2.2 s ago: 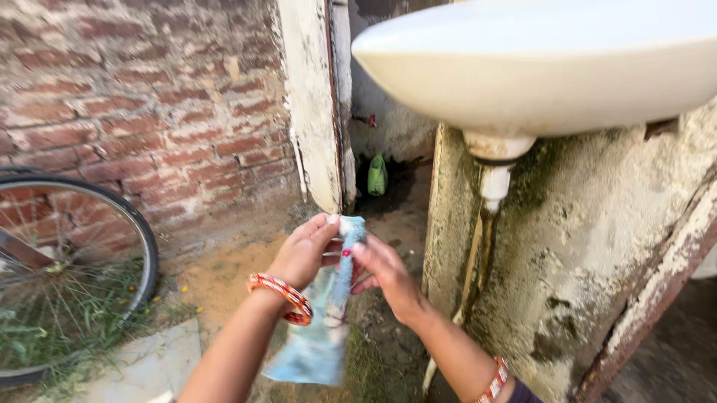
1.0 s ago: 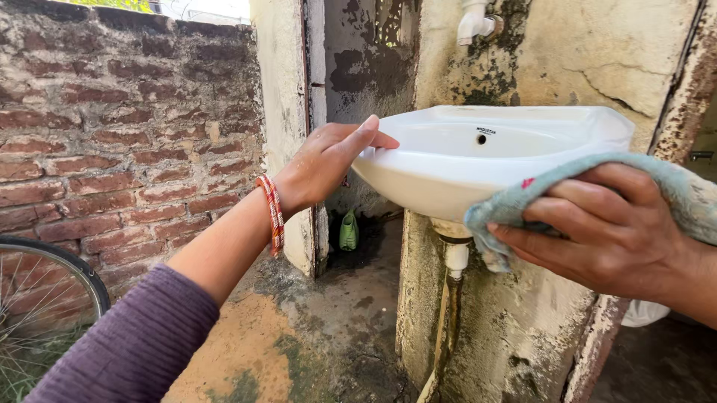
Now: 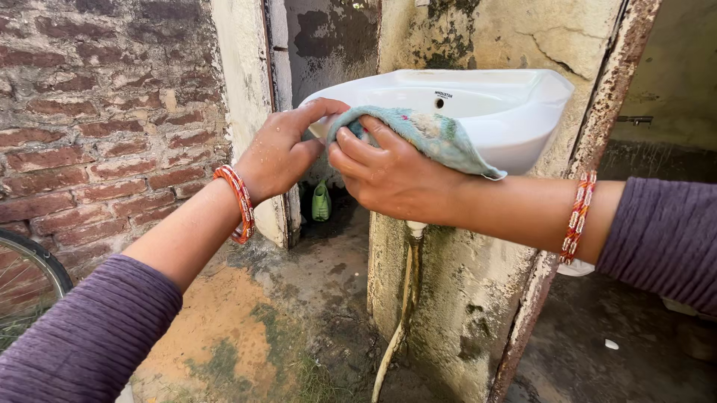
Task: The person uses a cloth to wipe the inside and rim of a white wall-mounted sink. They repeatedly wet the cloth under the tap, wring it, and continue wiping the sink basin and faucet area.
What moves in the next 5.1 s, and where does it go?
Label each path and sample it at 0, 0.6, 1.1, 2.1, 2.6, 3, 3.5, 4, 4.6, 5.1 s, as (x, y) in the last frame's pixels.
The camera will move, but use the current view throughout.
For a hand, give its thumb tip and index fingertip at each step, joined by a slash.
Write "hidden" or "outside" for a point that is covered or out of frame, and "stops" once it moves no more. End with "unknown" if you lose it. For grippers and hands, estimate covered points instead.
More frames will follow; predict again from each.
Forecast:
light blue patterned cloth: (417, 132) (372, 132) (422, 171) (550, 84) (539, 110) (533, 121) (518, 120) (509, 116) (510, 96) (502, 110)
left hand: (314, 141)/(341, 115) (332, 60)/(357, 107) (368, 87)/(341, 112) (543, 54)/(474, 100) (525, 102)/(460, 108) (535, 101)/(470, 111) (521, 79)/(479, 94) (513, 80)/(511, 67) (511, 74)/(502, 73) (506, 72)/(497, 73)
right hand: (369, 176)/(353, 149) (346, 177)/(331, 149) (382, 209)/(373, 196) (568, 82)/(572, 57) (553, 114)/(558, 86) (537, 118)/(539, 104) (519, 128)/(533, 103) (509, 119)/(521, 93) (515, 103)/(524, 79) (496, 132)/(509, 100)

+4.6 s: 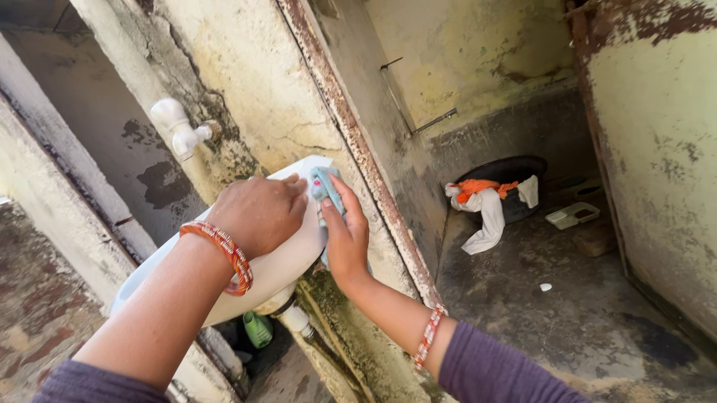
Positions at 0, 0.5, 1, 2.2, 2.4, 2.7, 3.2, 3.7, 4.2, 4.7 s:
light blue patterned cloth: (323, 196) (314, 219) (331, 243) (328, 223) (316, 206) (334, 182) (324, 177) (319, 240) (351, 222) (289, 252)
left hand: (301, 195)/(303, 187) (296, 195)/(298, 189) (289, 208)/(301, 188) (289, 213)/(290, 193) (286, 213)/(296, 209) (289, 209)/(291, 192) (284, 214)/(294, 195) (285, 221)/(288, 210) (230, 256)/(242, 266) (198, 216)/(244, 266)
right hand: (327, 202)/(328, 177) (317, 239)/(317, 206) (333, 266)/(333, 229) (330, 242)/(333, 202) (327, 223)/(317, 187) (339, 203)/(337, 169) (331, 189)/(318, 162) (313, 268)/(310, 222) (334, 278)/(309, 287) (270, 318)/(233, 329)

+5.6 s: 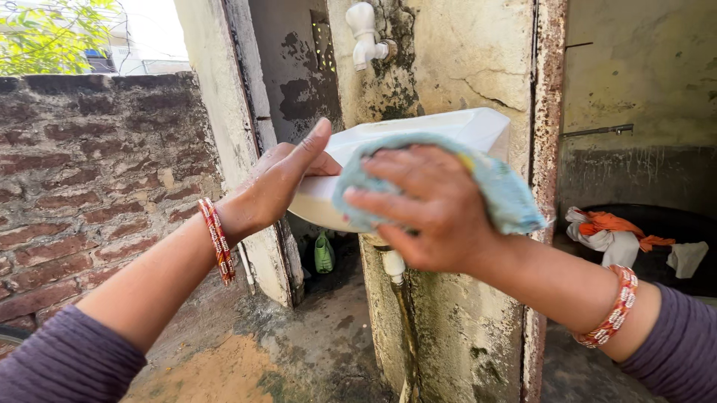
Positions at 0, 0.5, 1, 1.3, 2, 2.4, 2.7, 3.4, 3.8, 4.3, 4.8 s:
light blue patterned cloth: (454, 170) (447, 156) (482, 125) (476, 149) (516, 161) (375, 208) (522, 156) (440, 227) (383, 213) (360, 240) (302, 189)
left hand: (318, 127)/(340, 188) (414, 220)/(378, 201) (416, 222)/(384, 199) (360, 149)/(350, 175) (253, 128)/(302, 169) (269, 143)/(297, 186) (267, 150)/(301, 183) (237, 134)/(305, 154) (249, 109)/(317, 159) (282, 125)/(322, 110) (314, 124)/(339, 123)
right hand: (379, 217)/(357, 197) (448, 187)/(436, 155) (493, 120)/(481, 98) (470, 177)/(470, 145) (465, 213)/(438, 227) (361, 242)/(324, 231) (514, 208)/(476, 224) (433, 244)/(385, 235) (384, 232)/(337, 219) (349, 255)/(324, 229) (284, 211)/(261, 188)

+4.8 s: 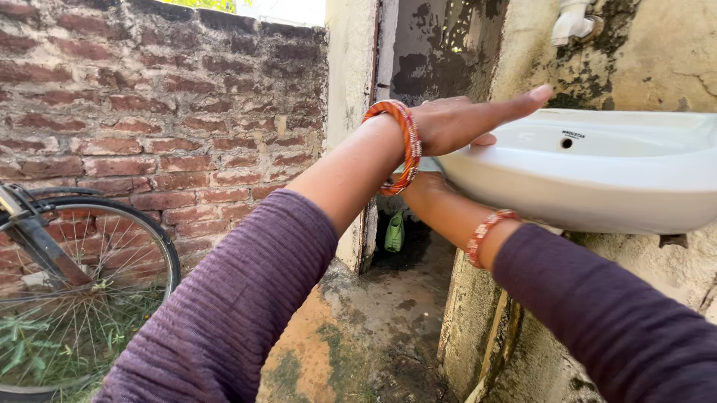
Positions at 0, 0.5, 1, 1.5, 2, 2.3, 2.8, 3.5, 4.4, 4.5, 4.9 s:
light blue patterned cloth: (427, 166) (520, 195) outside (680, 196) (686, 181) (692, 177) (647, 205) (676, 186) outside outside outside
left hand: (551, 98)/(530, 106) (511, 112)/(457, 152) outside/(583, 175) outside/(614, 160) outside/(591, 161) outside/(601, 168) outside/(602, 156) outside/(634, 159) outside/(644, 123) outside/(646, 122) (708, 59)/(567, 150)
right hand: (403, 182)/(387, 155) (483, 228)/(458, 200) (673, 177)/(678, 142) (642, 205)/(654, 167) (668, 200)/(688, 165) (670, 161)/(681, 126) (624, 221)/(636, 178) (651, 207)/(665, 164) outside outside outside

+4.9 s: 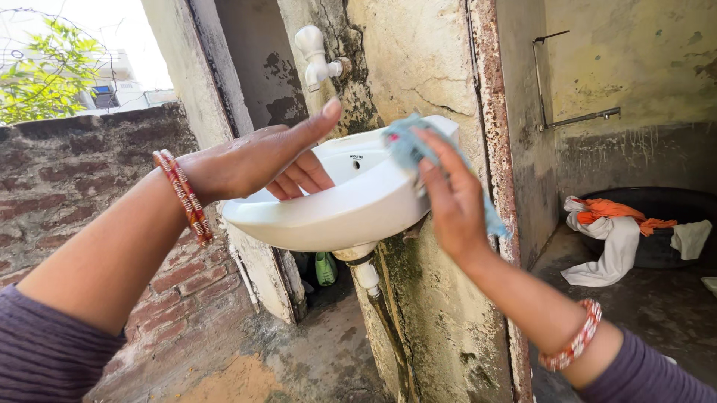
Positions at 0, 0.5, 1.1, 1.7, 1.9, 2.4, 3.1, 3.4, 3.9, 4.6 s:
light blue patterned cloth: (423, 154) (384, 215) (189, 293) outside outside outside outside outside outside outside
left hand: (325, 109)/(323, 184) (247, 98)/(295, 180) (69, 193)/(129, 212) outside outside outside outside outside outside outside
right hand: (424, 162)/(416, 131) (314, 234)/(289, 206) (206, 238)/(187, 223) (181, 395)/(161, 398) outside (185, 396)/(196, 402) (234, 363)/(230, 365) outside outside (206, 388)/(203, 393)

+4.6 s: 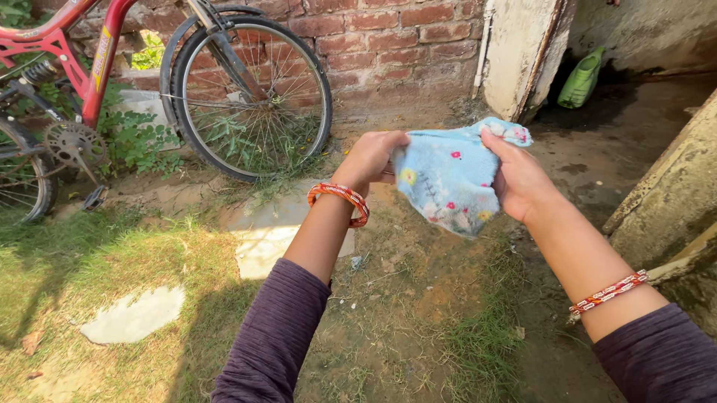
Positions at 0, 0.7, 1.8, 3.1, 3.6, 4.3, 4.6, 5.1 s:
light blue patterned cloth: (450, 177) (634, 90) outside outside hidden hidden hidden outside
left hand: (406, 137)/(406, 150) outside outside outside unknown
right hand: (485, 128)/(471, 132) (636, 26)/outside outside outside unknown

